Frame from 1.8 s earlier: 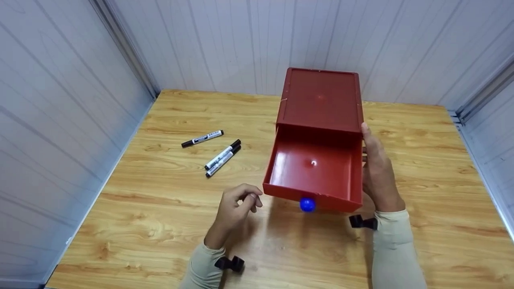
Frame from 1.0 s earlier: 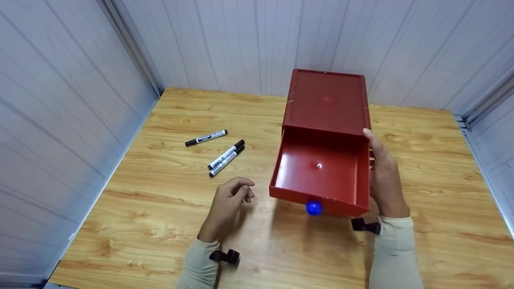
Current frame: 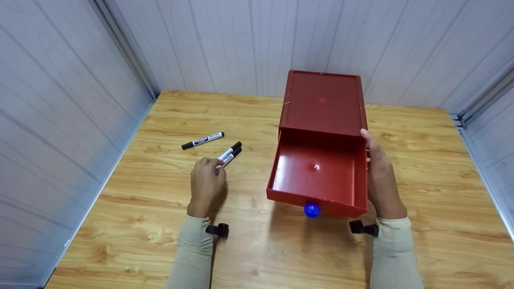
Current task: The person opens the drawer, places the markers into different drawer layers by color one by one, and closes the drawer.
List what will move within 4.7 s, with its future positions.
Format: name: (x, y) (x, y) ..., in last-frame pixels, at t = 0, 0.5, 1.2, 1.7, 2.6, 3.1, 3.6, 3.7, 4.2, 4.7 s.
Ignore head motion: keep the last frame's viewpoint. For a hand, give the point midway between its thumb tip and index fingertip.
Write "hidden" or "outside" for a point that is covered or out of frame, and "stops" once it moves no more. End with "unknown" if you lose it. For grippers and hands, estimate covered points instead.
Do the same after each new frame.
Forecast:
white marker with black cap: (226, 162) (226, 163) (227, 165) (227, 165) (227, 160) (230, 158) (226, 158) (225, 157) (228, 153) (229, 151)
left hand: (220, 166) (216, 170) (218, 174) (220, 177) (222, 168) (226, 169) (226, 166) (226, 165) (230, 158) (233, 158)

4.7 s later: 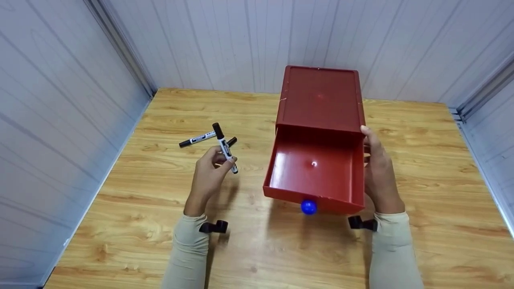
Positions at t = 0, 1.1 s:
white marker with black cap: (226, 149) (228, 133)
left hand: (230, 155) (234, 142)

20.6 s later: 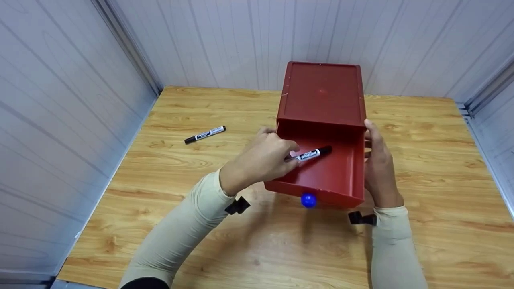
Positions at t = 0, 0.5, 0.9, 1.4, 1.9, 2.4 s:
white marker with black cap: (304, 157) (303, 163) (306, 173) stops
left hand: (295, 157) (293, 160) (296, 156) (293, 148) (280, 134) unknown

